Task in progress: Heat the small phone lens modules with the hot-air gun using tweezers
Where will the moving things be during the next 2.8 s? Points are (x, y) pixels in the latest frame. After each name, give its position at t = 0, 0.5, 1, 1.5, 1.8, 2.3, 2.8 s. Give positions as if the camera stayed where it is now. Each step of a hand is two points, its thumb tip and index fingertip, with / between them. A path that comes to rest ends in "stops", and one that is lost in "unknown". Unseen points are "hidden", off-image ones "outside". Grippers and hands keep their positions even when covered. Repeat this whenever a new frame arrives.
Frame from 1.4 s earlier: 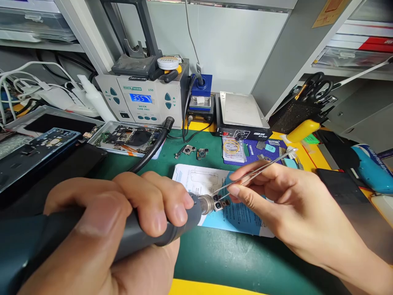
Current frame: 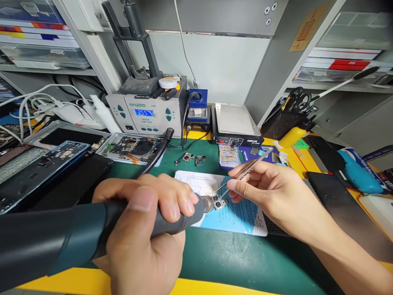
dark grey and teal hot-air gun: (123, 221) (129, 222) (115, 225) (115, 226) (105, 226) hidden hidden
metal tweezers: (244, 172) (243, 173) (249, 168) (245, 171) (245, 170) (253, 167) (255, 163)
left hand: (153, 184)/(149, 211) (153, 192)/(153, 221) (140, 198)/(141, 217) (132, 197)/(138, 219) (119, 191)/(129, 219) unknown
right hand: (224, 182)/(230, 182) (226, 185)/(228, 183) (231, 176)/(234, 176) (227, 180)/(232, 181) (229, 179)/(232, 180) (235, 174)/(238, 177) (239, 166)/(241, 169)

